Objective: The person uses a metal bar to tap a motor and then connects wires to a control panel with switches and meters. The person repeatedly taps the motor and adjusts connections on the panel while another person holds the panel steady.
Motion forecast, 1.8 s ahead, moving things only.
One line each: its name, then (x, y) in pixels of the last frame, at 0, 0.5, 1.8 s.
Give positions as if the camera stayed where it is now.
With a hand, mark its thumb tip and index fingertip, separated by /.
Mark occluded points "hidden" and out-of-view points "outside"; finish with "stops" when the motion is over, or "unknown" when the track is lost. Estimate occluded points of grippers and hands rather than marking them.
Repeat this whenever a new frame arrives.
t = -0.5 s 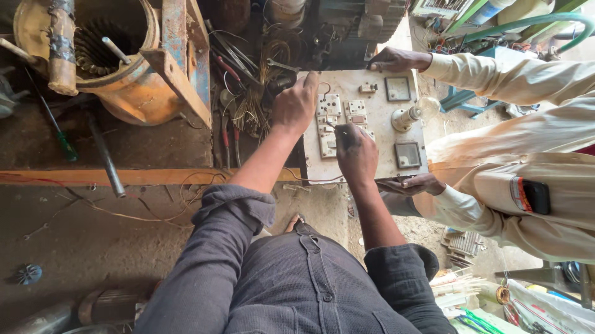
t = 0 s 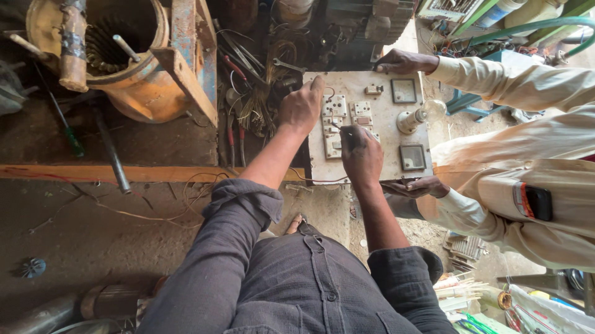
left hand: (320, 87)/(319, 80) (320, 87)/(319, 80) (320, 66)/(316, 61)
right hand: (342, 132)/(343, 130) (342, 132)/(344, 130) (350, 120)/(354, 122)

